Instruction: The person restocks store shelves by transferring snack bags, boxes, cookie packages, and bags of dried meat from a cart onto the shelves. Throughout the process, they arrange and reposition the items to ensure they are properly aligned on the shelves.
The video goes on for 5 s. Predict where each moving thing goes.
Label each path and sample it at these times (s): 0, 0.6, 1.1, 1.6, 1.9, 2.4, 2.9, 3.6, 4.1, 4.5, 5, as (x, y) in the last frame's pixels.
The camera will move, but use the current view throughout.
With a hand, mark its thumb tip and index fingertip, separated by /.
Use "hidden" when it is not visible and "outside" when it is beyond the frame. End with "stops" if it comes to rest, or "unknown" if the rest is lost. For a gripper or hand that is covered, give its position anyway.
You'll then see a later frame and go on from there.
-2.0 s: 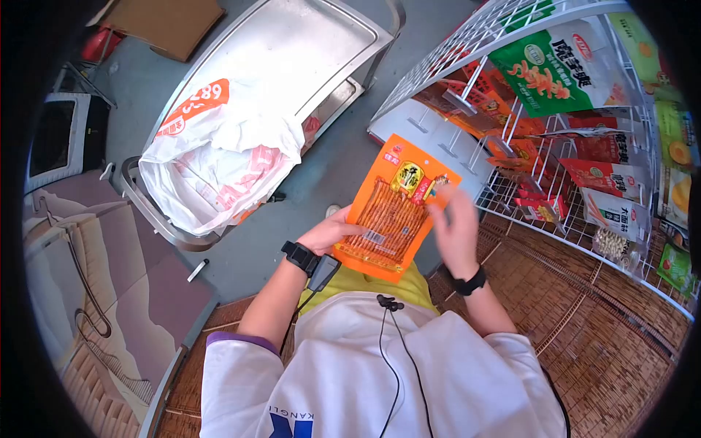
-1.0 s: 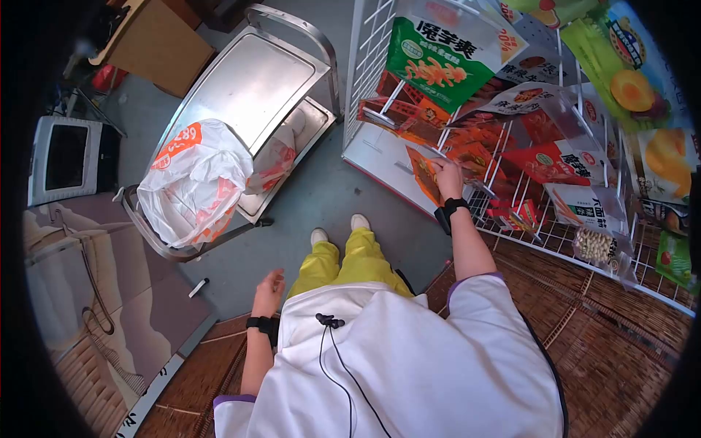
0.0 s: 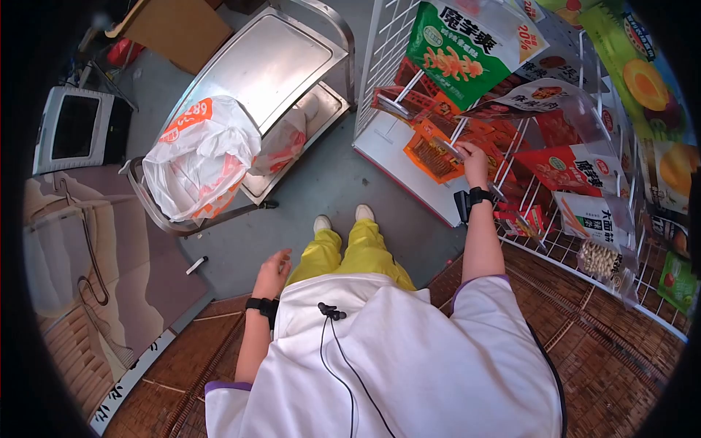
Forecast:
orange snack bag: (435, 151) (437, 145) (435, 122) (429, 133) stops
left hand: (288, 264)/(288, 252) (286, 262)/(286, 249) (285, 261)/(283, 248) (272, 276)/(269, 265) (263, 281)/(260, 271) (260, 266)/(260, 257) (262, 249)/(264, 242) (276, 264)/(276, 256) (279, 263)/(279, 255) (281, 259)/(281, 250) (280, 251)/(282, 243)
right hand: (458, 149)/(457, 146) (461, 141)/(461, 138) (455, 125)/(456, 116) (412, 105)/(413, 100) (412, 107)/(408, 104) (412, 110)/(409, 109) (512, 180)/(514, 170) (492, 172)/(490, 170) (508, 174)/(508, 165) (512, 177)/(509, 174) (541, 199)/(539, 191)

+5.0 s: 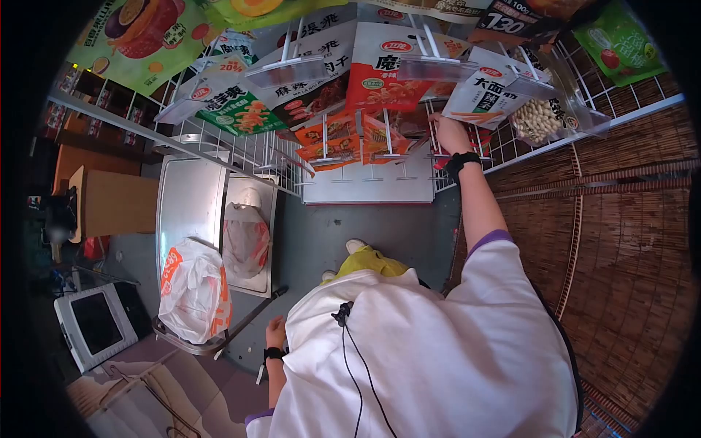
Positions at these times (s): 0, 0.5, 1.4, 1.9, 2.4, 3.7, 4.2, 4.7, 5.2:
small red snack packet: (466, 148) (466, 148) (457, 157) stops
steel cart: (193, 239) (193, 239) (193, 239) (193, 239) (193, 239) (193, 239) (186, 253) (188, 250) (193, 242)
left hand: (284, 321)/(283, 315) (288, 321)/(286, 315) (285, 316)/(284, 310) (287, 314)/(285, 307) (291, 326)/(289, 321) (245, 365)/(251, 363) (199, 371)/(191, 366) (204, 378)/(204, 374) (171, 348)/(172, 344)
right hand: (438, 125)/(433, 120) (427, 136)/(429, 131) (475, 135)/(476, 129) (469, 145)/(469, 132) (473, 141)/(473, 130) (335, 313)/(340, 312) (201, 362)/(199, 356) (182, 359)/(172, 350) (189, 352)/(186, 344)

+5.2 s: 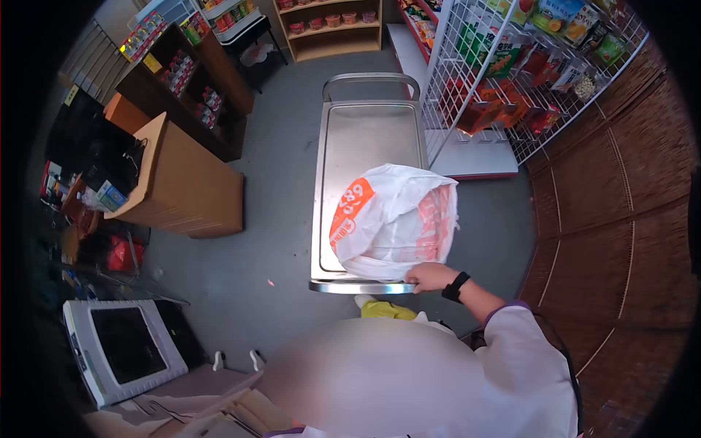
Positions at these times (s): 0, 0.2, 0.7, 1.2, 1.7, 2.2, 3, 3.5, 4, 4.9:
steel cart: (370, 184) (379, 176) (379, 176) (379, 176) (379, 176) (368, 175) (374, 162) (385, 143) (388, 133) (393, 114)
white plastic bag with orange print: (393, 221) (393, 222) (408, 229) (407, 225) (399, 165) stops
left hand: (313, 343)/(310, 338) (281, 336)/(281, 335) (214, 268)/(216, 266) (240, 181)/(245, 179) (256, 116)/(260, 116) (289, 61)/(295, 62) (315, 42)/(319, 44) (345, 33)/(348, 36) unknown
right hand: (418, 291)/(410, 282) (398, 225)/(398, 222) (376, 209)/(388, 208) (365, 166)/(382, 161) (355, 95)/(367, 89) (327, 71)/(346, 77) (371, 76)/(379, 81) (370, 69)/(370, 75) unknown

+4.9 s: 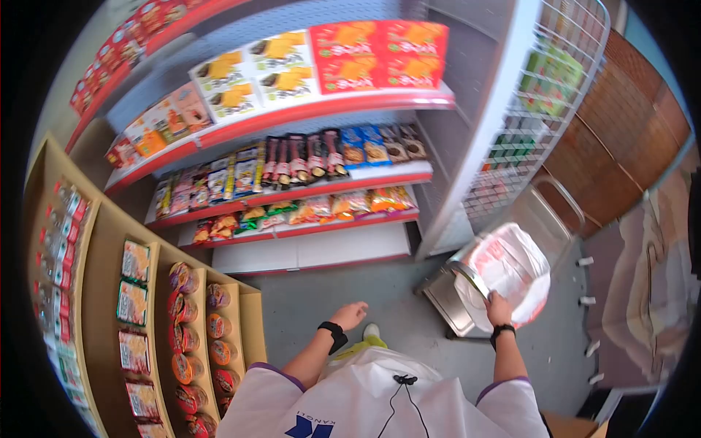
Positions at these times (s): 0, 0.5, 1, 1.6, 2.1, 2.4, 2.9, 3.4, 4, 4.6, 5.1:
steel cart: (506, 257) (519, 256) (520, 259) (509, 266) (499, 272) (496, 263) (495, 264) (489, 266) (483, 275) (482, 276) (477, 269)
white plastic bag with orange print: (506, 276) (506, 276) (506, 276) (506, 276) (506, 276) (506, 276) (506, 276) (461, 286) (464, 287) (459, 291) (455, 283)
left hand: (366, 315)/(367, 308) (409, 335)/(411, 328) (450, 282)/(434, 262) (463, 274)/(455, 267) (447, 279)/(439, 275) (430, 268)/(426, 265) (421, 263)/(420, 246) (436, 318)/(439, 303) (430, 320)/(442, 312) (409, 333)/(418, 319) (261, 393)/(259, 390)
right hand: (485, 302)/(492, 298) (485, 304)/(494, 299) (490, 314)/(503, 313) (474, 320)/(485, 321) (461, 330)/(472, 329) (445, 322)/(457, 321) (428, 313)/(442, 313) (433, 331)/(446, 311) (442, 345)/(452, 325) (442, 344)/(457, 322) (407, 281)/(414, 262)

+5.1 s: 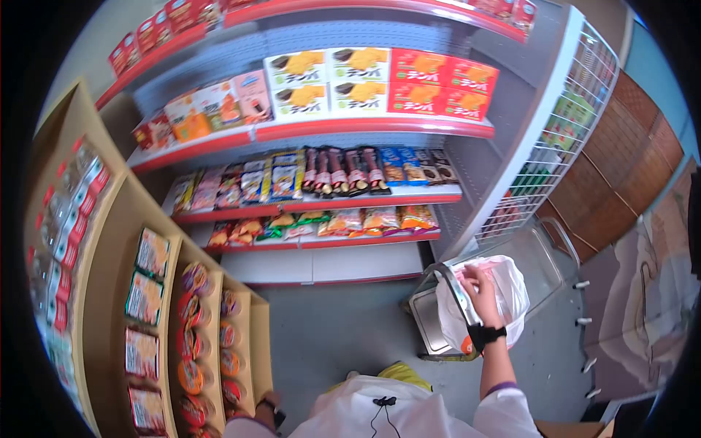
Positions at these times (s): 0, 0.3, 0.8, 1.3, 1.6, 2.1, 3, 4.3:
pair of red cracker boxes: (469, 90) (469, 90) (470, 88) (498, 88) (537, 193) (481, 293) (480, 265) (480, 265)
pair of red cracker boxes: (416, 82) (416, 82) (416, 82) (416, 82) (416, 82) (416, 82) (416, 82) (450, 100)
left hand: (277, 406)/(275, 403) (291, 395)/(290, 393) (313, 359)/(312, 356) (305, 341)/(301, 342) (311, 306)/(311, 308) (326, 290)/(327, 290) (306, 314)/(306, 313) (447, 200)/(451, 200)
right hand: (463, 282)/(468, 267) (501, 155)/(503, 144) (485, 92)/(493, 85) (515, 103)/(521, 96) (548, 212)/(553, 206) (491, 300)/(490, 303) (458, 92)/(460, 84) (476, 105)/(474, 93)

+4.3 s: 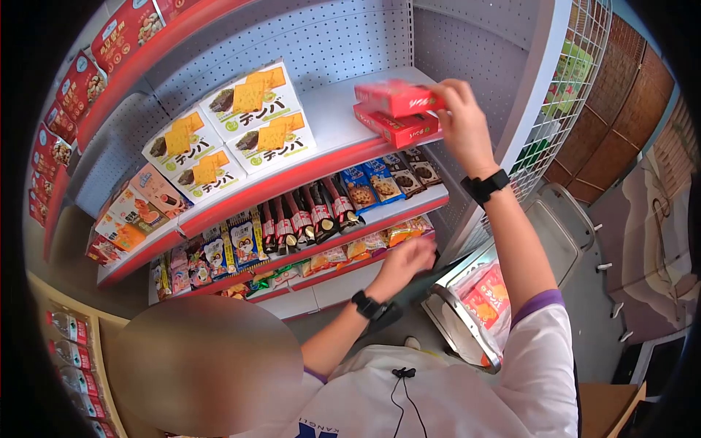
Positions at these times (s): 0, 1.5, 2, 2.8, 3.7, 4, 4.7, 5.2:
pair of red cracker boxes: (399, 112) (503, 300) (491, 292) hidden (489, 294) stops
pair of white cracker boxes: (260, 118) (260, 118) (260, 118) (266, 114) (549, 248) (533, 327) (513, 328) hidden
left hand: (428, 253)/(434, 248) (321, 349)/(322, 349) (334, 362)/(334, 359) (310, 389)/(312, 389) (317, 358)/(318, 360) (333, 349)/(333, 348) (334, 374)/(334, 372) (321, 369)/(323, 367)
right hand: (443, 108)/(435, 89) (520, 308)/(518, 305) (503, 310)/(512, 310) (280, 114)/(288, 88) (567, 261)/(569, 251) (547, 332)/(546, 330) (528, 333)/(532, 327) (319, 172)/(313, 143)

